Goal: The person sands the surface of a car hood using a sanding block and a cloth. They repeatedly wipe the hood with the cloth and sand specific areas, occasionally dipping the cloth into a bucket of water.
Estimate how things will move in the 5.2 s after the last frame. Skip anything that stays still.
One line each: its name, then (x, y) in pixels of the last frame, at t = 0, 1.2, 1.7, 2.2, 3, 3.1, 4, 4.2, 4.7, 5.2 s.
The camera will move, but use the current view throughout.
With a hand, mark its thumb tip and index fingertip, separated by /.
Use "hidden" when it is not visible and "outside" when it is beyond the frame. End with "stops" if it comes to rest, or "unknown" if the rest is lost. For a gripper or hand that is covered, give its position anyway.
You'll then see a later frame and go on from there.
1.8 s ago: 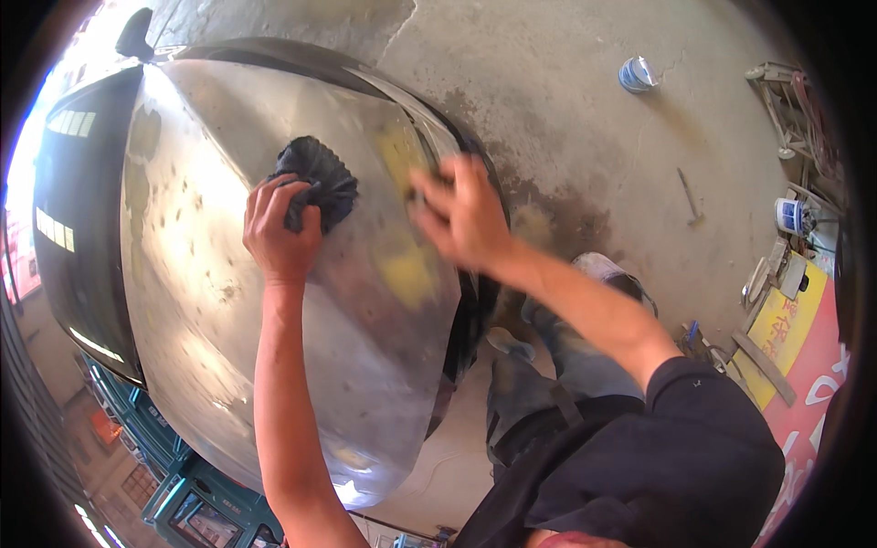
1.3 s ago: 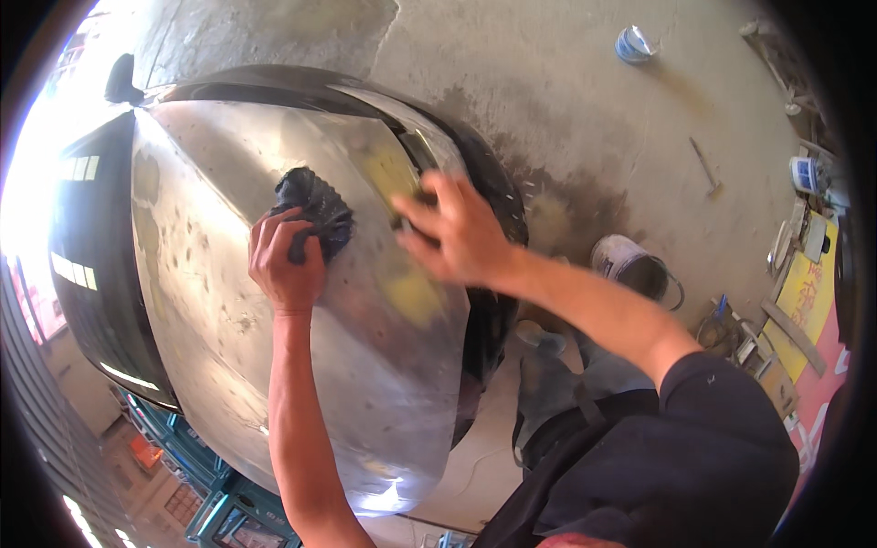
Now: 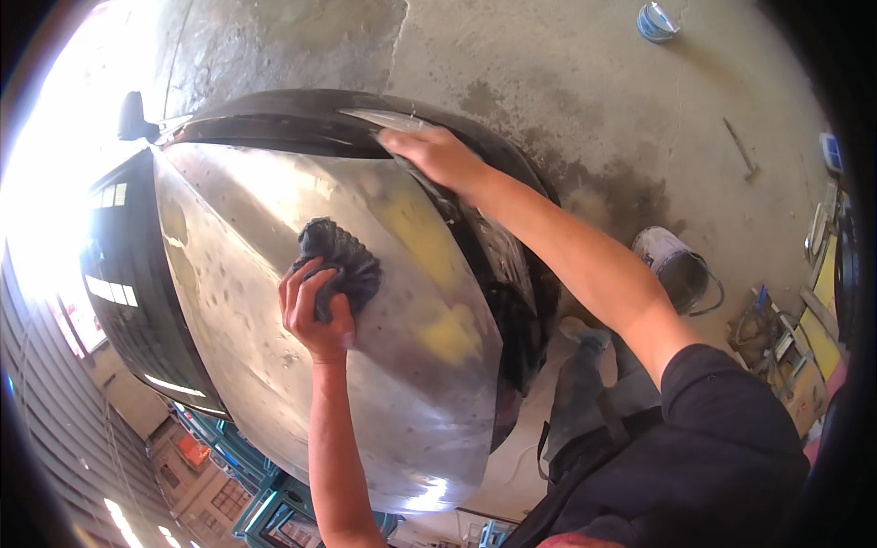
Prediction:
dark cloth: (337, 267) (343, 262) (346, 255) (342, 265) (343, 258) (345, 251) (336, 255) (339, 248) (333, 255) (335, 247)
black sanding block: (408, 156) (395, 204) (359, 154) (411, 238) (438, 268) (397, 183) (431, 262) (387, 201) (383, 214) (425, 286)
left hand: (335, 292)/(332, 271) (345, 283)/(339, 265) (346, 279)/(339, 261) (340, 284)/(336, 265) (340, 276)/(335, 261) (340, 273)/(336, 257) (329, 264)/(325, 260) (332, 261)/(327, 257) (333, 259)/(322, 256) (330, 253)/(319, 247)
right hand: (387, 140)/(379, 152) (379, 213)/(376, 177) (348, 179)/(344, 143) (382, 236)/(372, 200) (410, 269)/(402, 232) (386, 215)/(380, 179) (415, 275)/(397, 247) (390, 235)/(369, 207) (377, 236)/(364, 209) (403, 283)/(390, 255)

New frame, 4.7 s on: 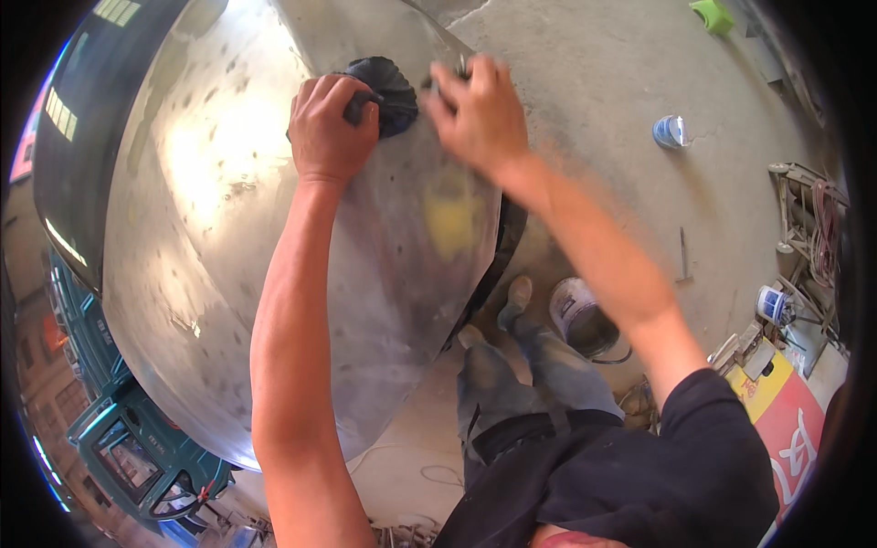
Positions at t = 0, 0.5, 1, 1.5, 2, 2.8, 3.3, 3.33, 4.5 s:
dark cloth: (377, 96) (383, 92) (398, 82) (392, 83) (395, 99) (379, 151) (375, 156) (370, 157) (393, 160)
black sanding block: (451, 90) (444, 171) (465, 88) (451, 128) (449, 118) (447, 128) (447, 159) (440, 181) (474, 139)
left hand: (372, 101)/(369, 89) (373, 94)/(369, 82) (388, 82)/(382, 68) (388, 83)/(380, 71) (390, 102)/(391, 96) (371, 173)/(376, 158) (380, 178)/(380, 164) (377, 180)/(377, 167) (382, 181)/(385, 173)
right hand: (431, 104)/(438, 77) (426, 157)/(432, 126) (440, 98)/(452, 73) (432, 130)/(442, 104) (434, 115)/(447, 90) (428, 140)/(436, 110) (439, 154)/(447, 126) (433, 157)/(441, 129) (452, 152)/(461, 122)

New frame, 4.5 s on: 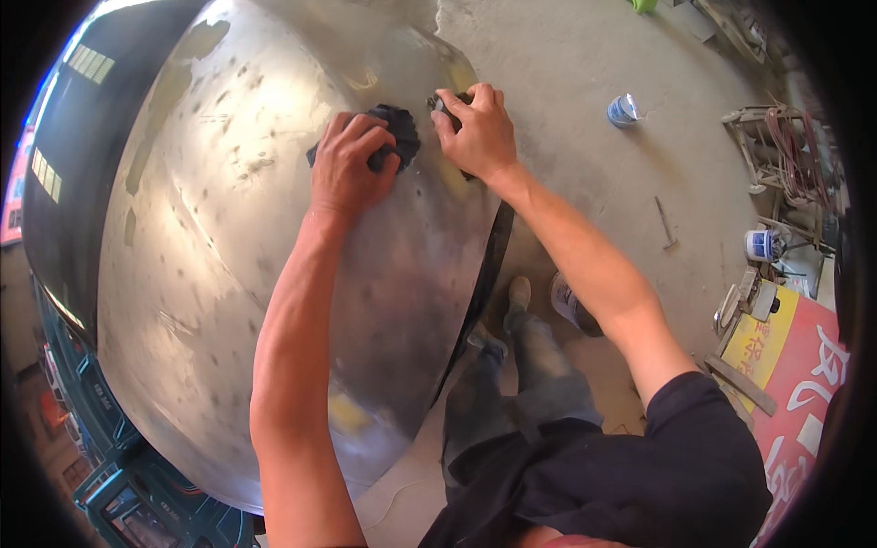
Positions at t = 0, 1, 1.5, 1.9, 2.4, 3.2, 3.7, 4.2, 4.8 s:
black sanding block: (452, 114) (461, 111) (442, 178) (444, 151) (447, 150) (448, 148) (441, 123) (450, 145) (463, 177)
right hand: (437, 128)/(439, 102) (446, 125)/(444, 99) (428, 179)/(428, 151) (427, 156)/(434, 129) (434, 150)/(441, 125) (432, 151)/(440, 127) (429, 132)/(436, 109) (432, 145)/(439, 121) (442, 161)/(449, 135)

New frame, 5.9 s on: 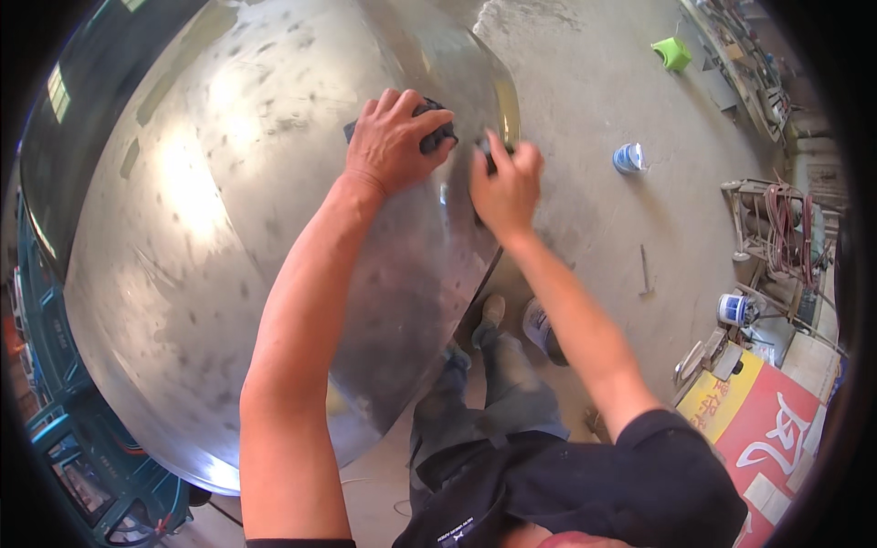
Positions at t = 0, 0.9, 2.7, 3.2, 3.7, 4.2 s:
black sanding block: (489, 159) (479, 171) (488, 189) (476, 125) (481, 201) (484, 123)
left hand: (433, 137)/(445, 120) (428, 143)/(424, 141) (430, 138)/(427, 133) (432, 133)/(433, 129) (433, 138)/(423, 133) (429, 130)/(420, 133)
right hand: (475, 154)/(487, 134) (468, 163)/(481, 140) (473, 174)/(483, 150) (468, 134)/(478, 113) (466, 182)/(468, 158) (471, 137)/(475, 114)

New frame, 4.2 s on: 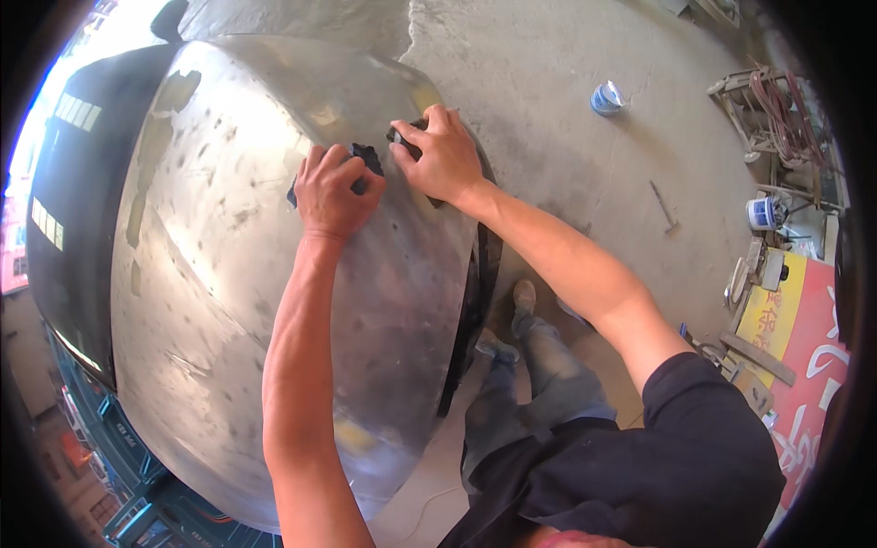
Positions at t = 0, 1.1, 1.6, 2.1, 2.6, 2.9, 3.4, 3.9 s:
dark cloth: (363, 166) (359, 166) (351, 169) (361, 166) (352, 174) (351, 175) (358, 169) (341, 178)
black sanding block: (411, 141) (412, 134) (415, 195) (397, 113) (402, 192) (394, 183) (406, 122) (423, 177)
left hand: (362, 172)/(353, 180) (361, 171)/(353, 178) (356, 172)/(347, 181) (360, 174)/(351, 184) (353, 177)/(345, 186) (351, 179)/(343, 189) (355, 173)/(347, 183) (343, 179)/(340, 184)
right hand: (404, 160)/(399, 136) (410, 157)/(403, 134) (401, 196)/(395, 173) (387, 138)/(386, 114) (386, 187)/(386, 163) (381, 179)/(378, 155) (391, 146)/(392, 125) (411, 178)/(406, 154)

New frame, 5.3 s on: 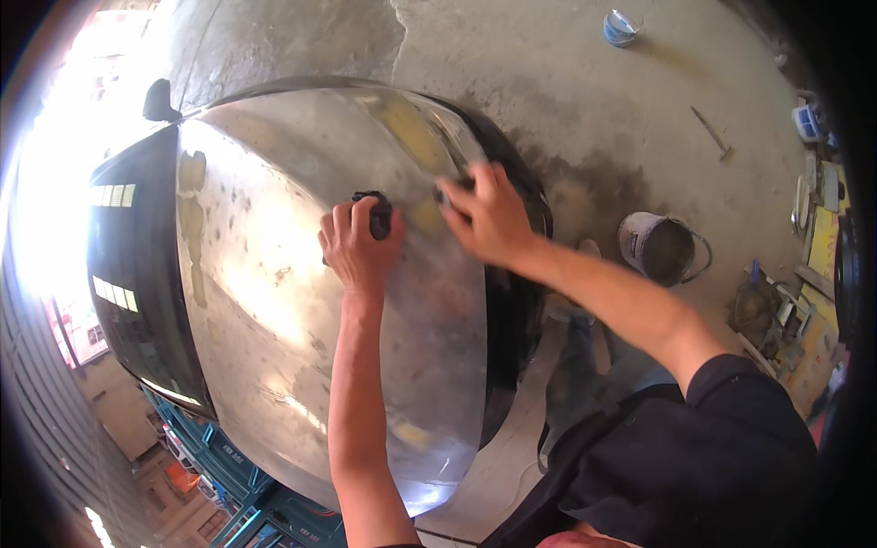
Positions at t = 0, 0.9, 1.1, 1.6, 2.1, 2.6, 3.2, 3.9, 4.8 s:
dark cloth: (375, 214) (374, 209) (371, 212) (379, 205) (376, 216) (377, 213) (377, 222) (349, 196) (360, 187)
black sanding block: (456, 196) (431, 120) (468, 216) (430, 128) (473, 224) (443, 180) (462, 217) (449, 188) (381, 104)
left hand: (381, 212)/(375, 212) (377, 213)/(382, 201) (375, 217)/(380, 204) (385, 213)/(387, 209) (381, 216)/(385, 216) (379, 215)/(384, 213) (377, 210)/(379, 211) (350, 188)/(355, 185) (365, 179)/(367, 174)
right hand: (440, 198)/(437, 173) (418, 139)/(416, 110) (453, 224)/(443, 191) (426, 163)/(419, 134) (458, 232)/(445, 202) (445, 209)/(433, 180) (446, 216)/(436, 183) (431, 184)/(428, 154) (380, 126)/(374, 102)

